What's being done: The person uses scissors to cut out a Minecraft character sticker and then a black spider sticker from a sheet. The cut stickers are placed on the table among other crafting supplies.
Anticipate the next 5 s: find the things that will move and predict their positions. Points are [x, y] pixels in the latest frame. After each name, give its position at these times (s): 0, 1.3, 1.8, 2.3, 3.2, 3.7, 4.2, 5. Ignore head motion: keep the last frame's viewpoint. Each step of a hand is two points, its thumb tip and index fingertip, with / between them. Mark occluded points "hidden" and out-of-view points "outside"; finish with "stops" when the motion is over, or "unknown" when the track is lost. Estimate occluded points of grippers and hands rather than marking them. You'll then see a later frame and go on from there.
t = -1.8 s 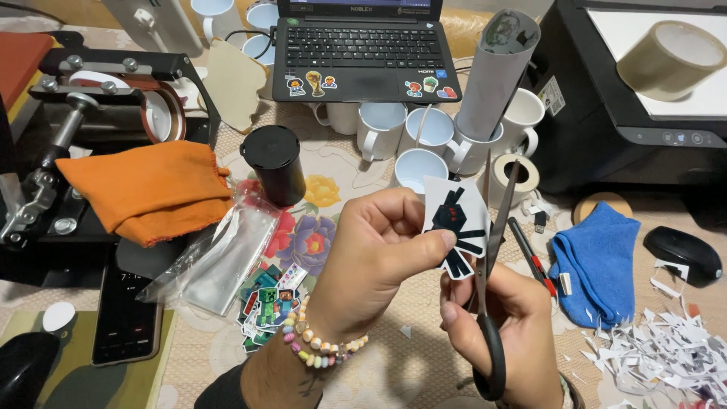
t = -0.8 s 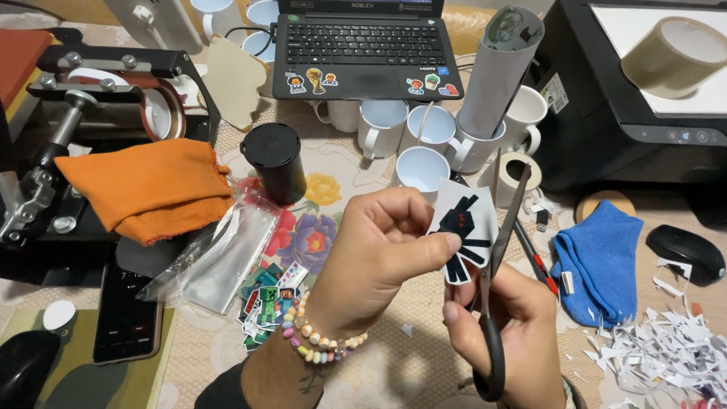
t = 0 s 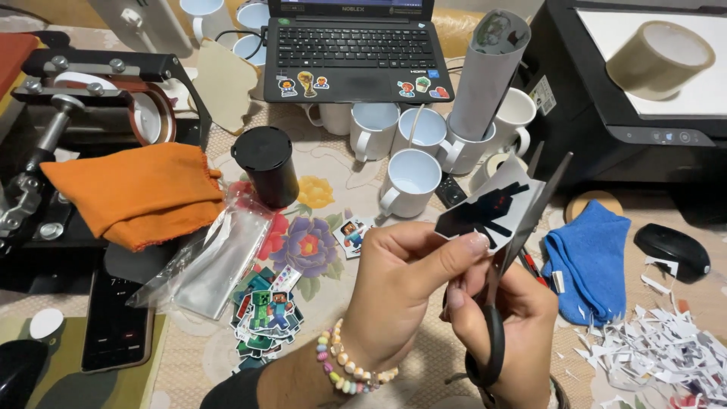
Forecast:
black-handled scissors: [494, 278] [490, 311] [490, 304] [490, 305] [488, 303] [486, 304] [501, 294] [505, 288]
black spider sticker: [488, 214] [472, 252] [473, 255] [470, 249] [471, 251] [470, 251] [480, 246] [482, 253]
left hand: [486, 241]/[469, 285] [451, 274]/[443, 274] [454, 274]/[444, 274] [452, 253]/[455, 246] [452, 248]/[455, 243] [454, 249]/[456, 243] [461, 264]/[460, 257] [490, 289]/[472, 293]
right hand: [449, 286]/[468, 310] [460, 334]/[474, 335] [462, 331]/[470, 333] [466, 326]/[476, 331] [464, 327]/[466, 326] [462, 326]/[472, 332] [474, 318]/[481, 318] [467, 310]/[492, 325]

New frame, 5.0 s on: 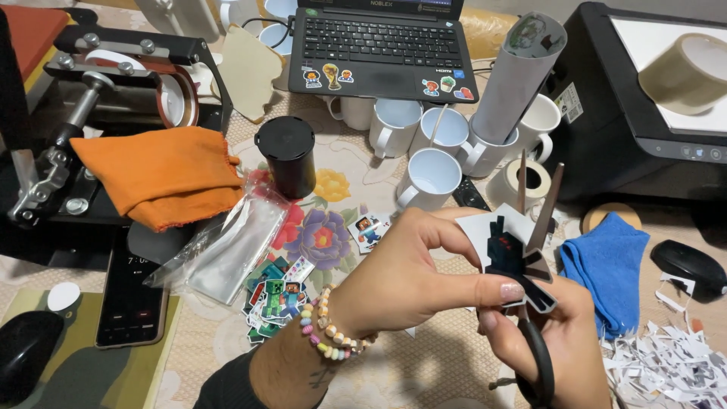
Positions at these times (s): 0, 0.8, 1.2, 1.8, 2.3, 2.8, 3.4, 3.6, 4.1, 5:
black-handled scissors: [524, 293] [527, 291] [524, 289] [505, 284] [503, 284] [505, 285] [508, 282] [510, 283] [514, 283] [515, 275]
black spider sticker: [509, 256] [511, 245] [505, 240] [478, 251] [476, 251] [478, 258] [483, 264] [486, 269] [495, 271] [520, 279]
left hand: [516, 292]/[496, 294] [494, 266]/[486, 260] [484, 251]/[479, 251] [473, 230]/[471, 233] [473, 232]/[471, 236] [477, 239]/[476, 241] [480, 241]/[478, 244] [485, 243]/[480, 249] [489, 247]/[480, 257] [500, 267]/[498, 268]
right hand: [483, 311]/[508, 329] [488, 307]/[485, 288] [486, 307]/[505, 317] [469, 303]/[486, 309] [469, 298]/[486, 308] [473, 303]/[472, 292] [468, 299]/[471, 292] [465, 300]/[472, 295] [469, 301]/[501, 310] [474, 291]/[500, 299]

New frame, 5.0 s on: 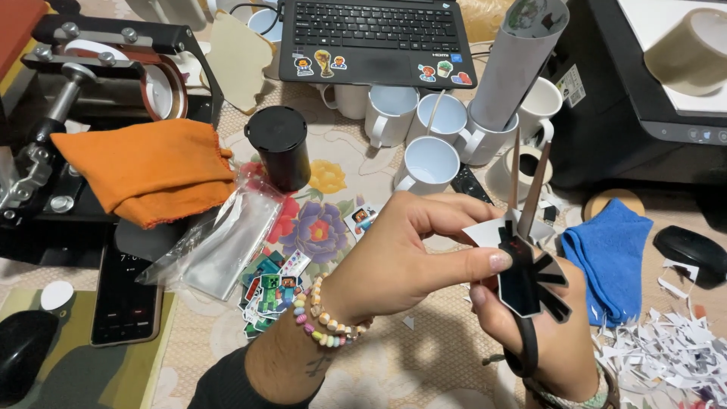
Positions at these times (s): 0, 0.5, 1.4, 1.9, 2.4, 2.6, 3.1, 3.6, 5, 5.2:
black-handled scissors: [517, 267] [513, 272] [510, 265] [517, 265] [506, 271] [504, 271] [488, 266] [491, 267] [493, 260] [505, 265]
black spider sticker: [521, 273] [511, 270] [510, 263] [499, 255] [459, 230] [451, 224] [452, 200] [458, 210] [463, 208] [470, 212]
left hand: [501, 261]/[498, 261] [493, 256]/[483, 272] [494, 252]/[492, 262] [487, 238]/[466, 252] [465, 205]/[471, 209] [463, 200]/[466, 205] [474, 201]/[467, 207] [480, 210]/[465, 234] [483, 212]/[471, 222] [496, 217]/[505, 217]
right hand: [474, 284]/[501, 292] [474, 300]/[483, 300] [469, 285]/[480, 281] [474, 290]/[486, 293] [468, 291]/[487, 302] [465, 294]/[486, 306] [449, 278]/[469, 291] [449, 276]/[466, 288] [453, 272]/[471, 288] [461, 273]/[476, 289]

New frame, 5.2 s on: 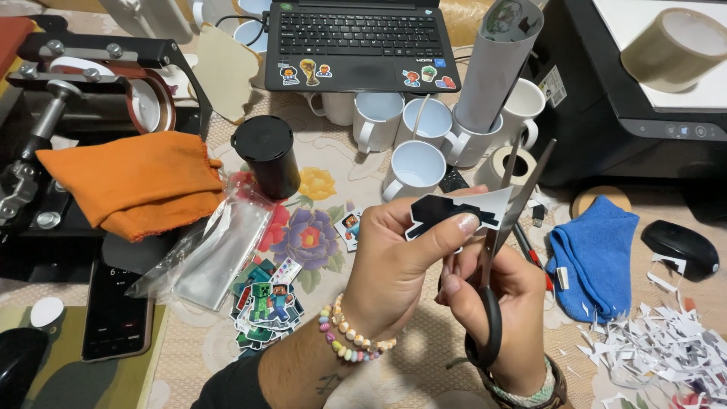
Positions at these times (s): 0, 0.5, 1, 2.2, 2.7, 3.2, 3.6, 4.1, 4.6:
black-handled scissors: [487, 264] [500, 296] [505, 322] [514, 335] [518, 351] [510, 323] [506, 324] stops
black spider sticker: [450, 214] [450, 226] [460, 247] [472, 267] [473, 280] [476, 255] stops
left hand: [474, 217]/[484, 216] [471, 246]/[476, 223] [478, 270]/[465, 271] [490, 293]/[481, 288] [488, 308]/[478, 301] [480, 268]/[481, 271] [479, 269]/[463, 280] [476, 271]/[461, 280] [480, 271]/[478, 274]
right hand: [444, 273]/[460, 289] [465, 316]/[487, 324] [477, 339]/[498, 346] [481, 353]/[504, 358] [491, 370]/[515, 379] [476, 338]/[498, 345] [478, 342]/[495, 348] [471, 342]/[492, 350] [472, 340]/[487, 343]

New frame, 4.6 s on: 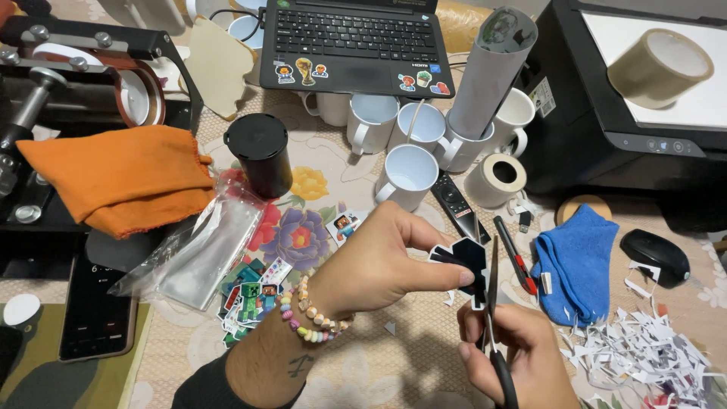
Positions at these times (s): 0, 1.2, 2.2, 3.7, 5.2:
black-handled scissors: [490, 327] [495, 336] [490, 333] [470, 341] [321, 382]
black spider sticker: [466, 266] [469, 279] [473, 282] [284, 288] [255, 304]
left hand: [472, 277]/[469, 279] [474, 294]/[463, 291] [474, 295]/[472, 289] [291, 298]/[295, 260] [325, 331]/[332, 353]
right hand: [460, 344]/[474, 347] [460, 355]/[476, 359] [459, 349]/[469, 354] [449, 360]/[448, 334] [388, 341]/[403, 312]

